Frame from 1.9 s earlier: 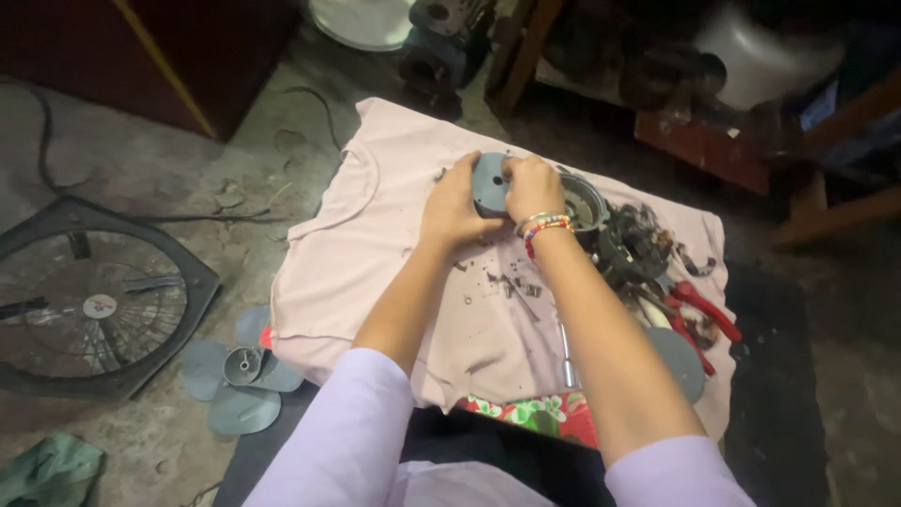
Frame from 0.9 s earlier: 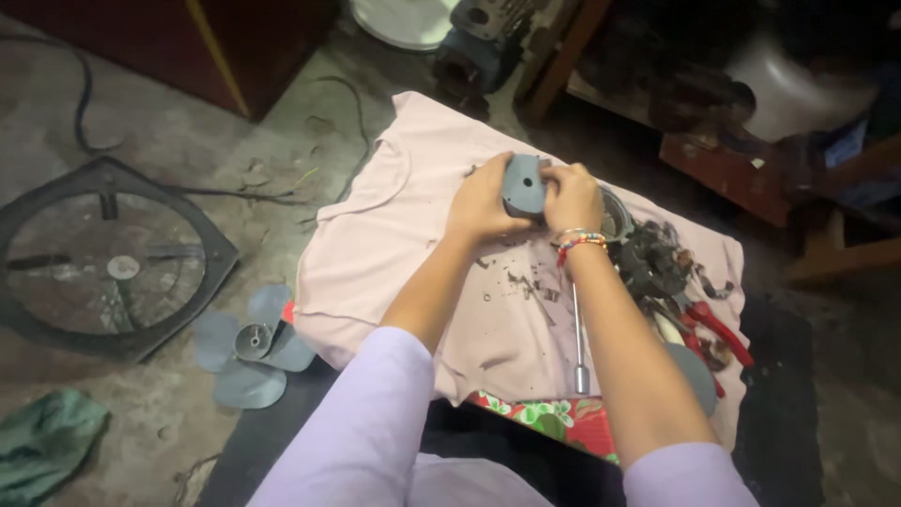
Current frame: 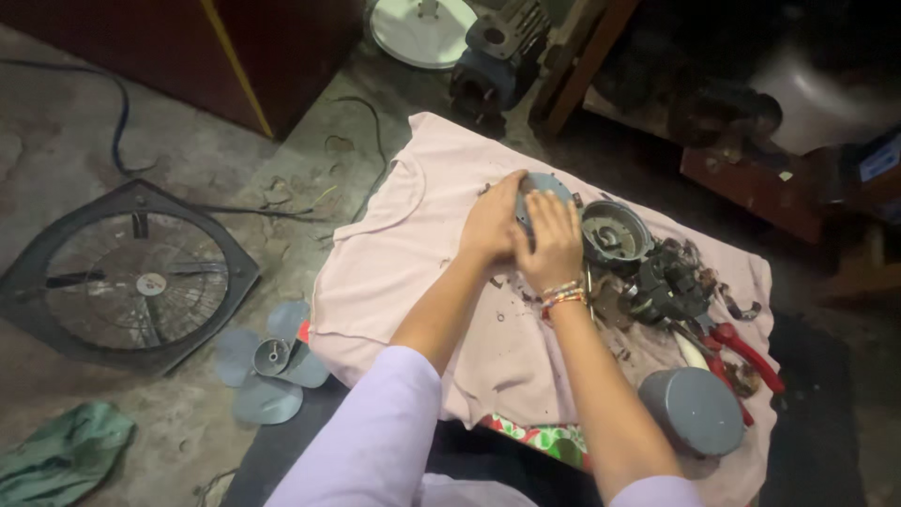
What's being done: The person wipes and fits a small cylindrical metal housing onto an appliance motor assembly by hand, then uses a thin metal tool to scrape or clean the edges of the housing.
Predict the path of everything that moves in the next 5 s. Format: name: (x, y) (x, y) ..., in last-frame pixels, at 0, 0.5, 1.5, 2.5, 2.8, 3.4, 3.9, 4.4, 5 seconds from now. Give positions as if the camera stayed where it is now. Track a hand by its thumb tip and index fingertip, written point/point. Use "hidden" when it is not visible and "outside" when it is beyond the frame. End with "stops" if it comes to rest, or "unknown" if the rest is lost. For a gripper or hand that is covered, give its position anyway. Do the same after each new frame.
thin brown abrasive strip: hidden hidden (530, 178) (548, 191) (554, 195) (558, 206) (562, 200) (542, 204) (545, 199)
left hand: (529, 217)/(524, 166) (544, 222)/(524, 161) (545, 211)/(528, 157) (540, 235)/(523, 161) (542, 234)/(525, 156) (549, 233)/(522, 161) (545, 234)/(522, 161) (529, 226)/(528, 158) (539, 230)/(526, 160)
right hand: (528, 216)/(538, 195) (529, 216)/(541, 189) (542, 216)/(537, 198) (524, 223)/(554, 186) (519, 234)/(549, 192) (531, 228)/(544, 207) (524, 227)/(549, 196) (518, 237)/(540, 198) (515, 240)/(540, 199)

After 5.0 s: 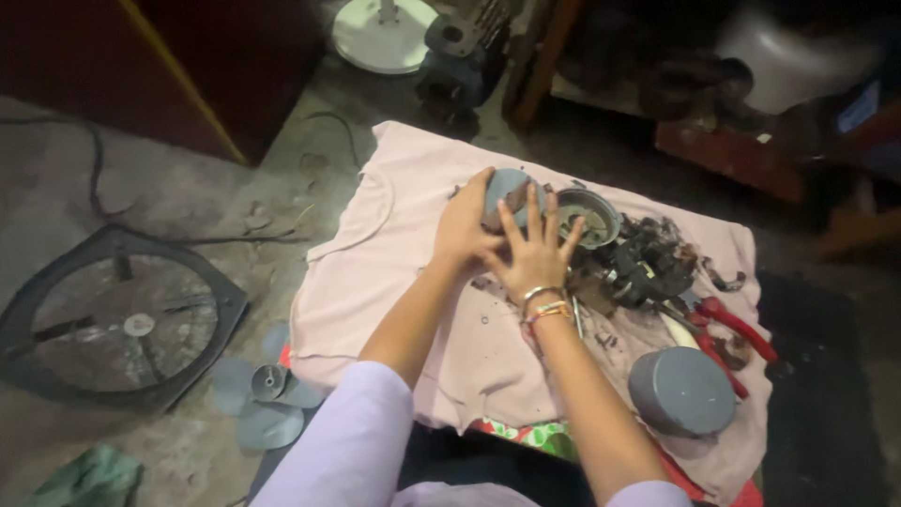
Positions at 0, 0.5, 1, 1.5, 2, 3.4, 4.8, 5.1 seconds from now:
thin brown abrasive strip: (514, 201) (545, 201) (518, 207) (543, 198) (515, 210) (516, 197) (513, 197) (529, 191)
right hand: (489, 246)/(510, 202) (500, 234)/(529, 195) (499, 239)/(522, 199) (499, 234)/(537, 189) (499, 245)/(531, 199) (530, 207)/(525, 185) (516, 225)/(520, 202) (508, 226)/(518, 201)

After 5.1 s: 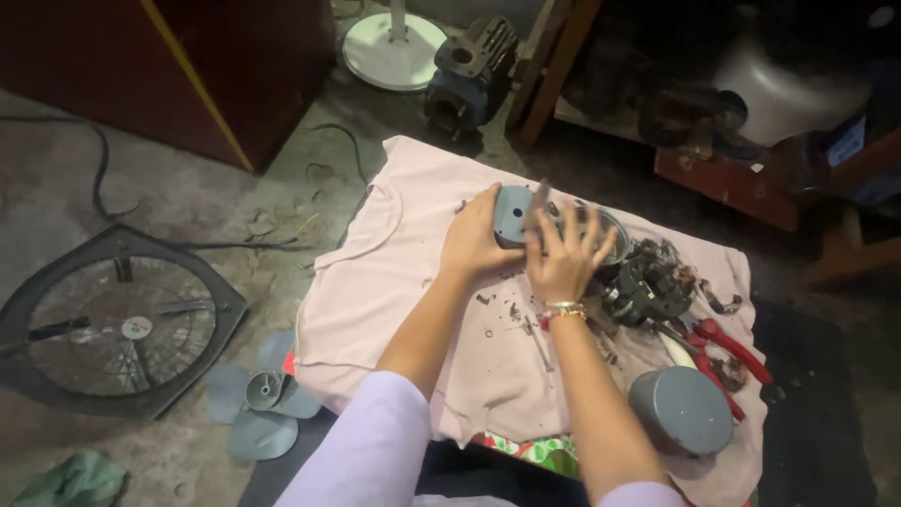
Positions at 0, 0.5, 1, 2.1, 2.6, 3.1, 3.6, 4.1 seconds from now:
thin brown abrasive strip: (538, 204) (513, 212) (514, 207) (533, 199) (511, 210) (530, 207) (515, 207) (536, 221)

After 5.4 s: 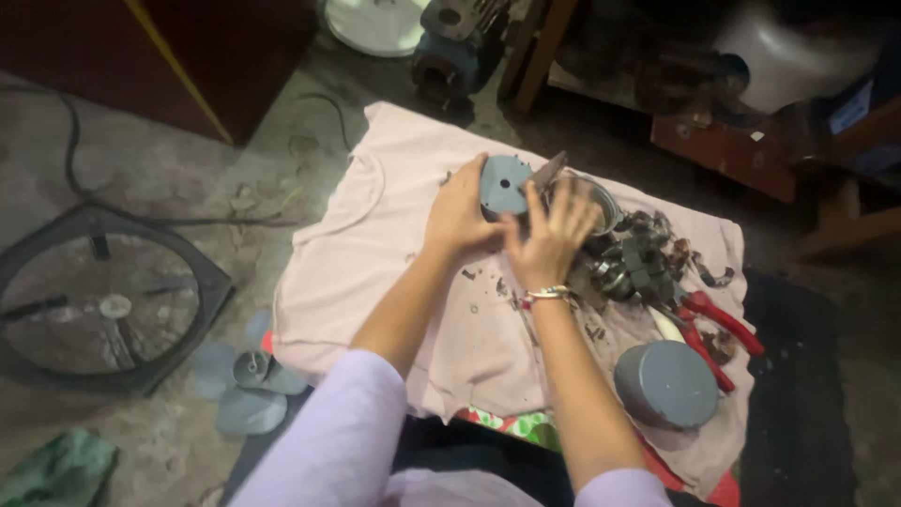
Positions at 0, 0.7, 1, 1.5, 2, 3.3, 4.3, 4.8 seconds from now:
thin brown abrasive strip: (546, 173) (523, 170) (515, 172) (523, 172) (529, 174) (529, 174) stops

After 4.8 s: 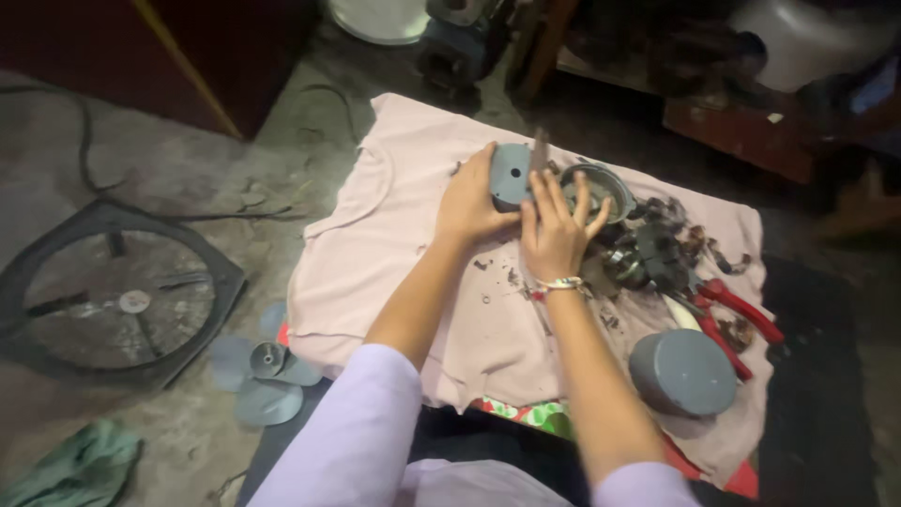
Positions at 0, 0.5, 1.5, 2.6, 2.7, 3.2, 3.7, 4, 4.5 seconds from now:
thin brown abrasive strip: (539, 156) (552, 168) (541, 165) (543, 169) (536, 171) (554, 175) (555, 173) (544, 178) (541, 182)
left hand: (524, 213)/(488, 141) (522, 223)/(506, 158) (518, 220)/(517, 169) stops
right hand: (526, 205)/(531, 177) (528, 205)/(537, 183) (522, 209)/(533, 182) (513, 213)/(531, 183) (515, 215)/(530, 187) (525, 209)/(538, 185) (516, 214)/(538, 182) (509, 219)/(526, 187) (508, 223)/(524, 190)

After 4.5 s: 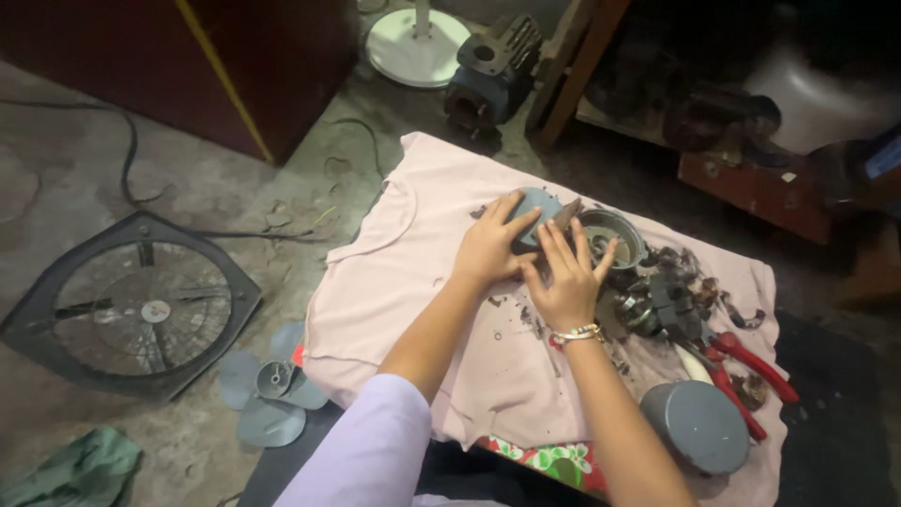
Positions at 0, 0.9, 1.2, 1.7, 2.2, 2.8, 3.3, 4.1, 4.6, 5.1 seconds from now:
thin brown abrasive strip: (562, 218) (584, 216) (580, 215) (581, 213) (587, 216) (569, 224) (566, 223) (591, 219) (589, 217) (597, 206)
right hand: (527, 256)/(544, 226) (546, 245)/(562, 220) (540, 249)/(558, 221) (538, 254)/(554, 225) (541, 250)/(558, 222) (545, 251)/(557, 227) (538, 255)/(551, 226) (539, 250)/(557, 219) (538, 245)/(560, 212) (534, 242)/(565, 206)

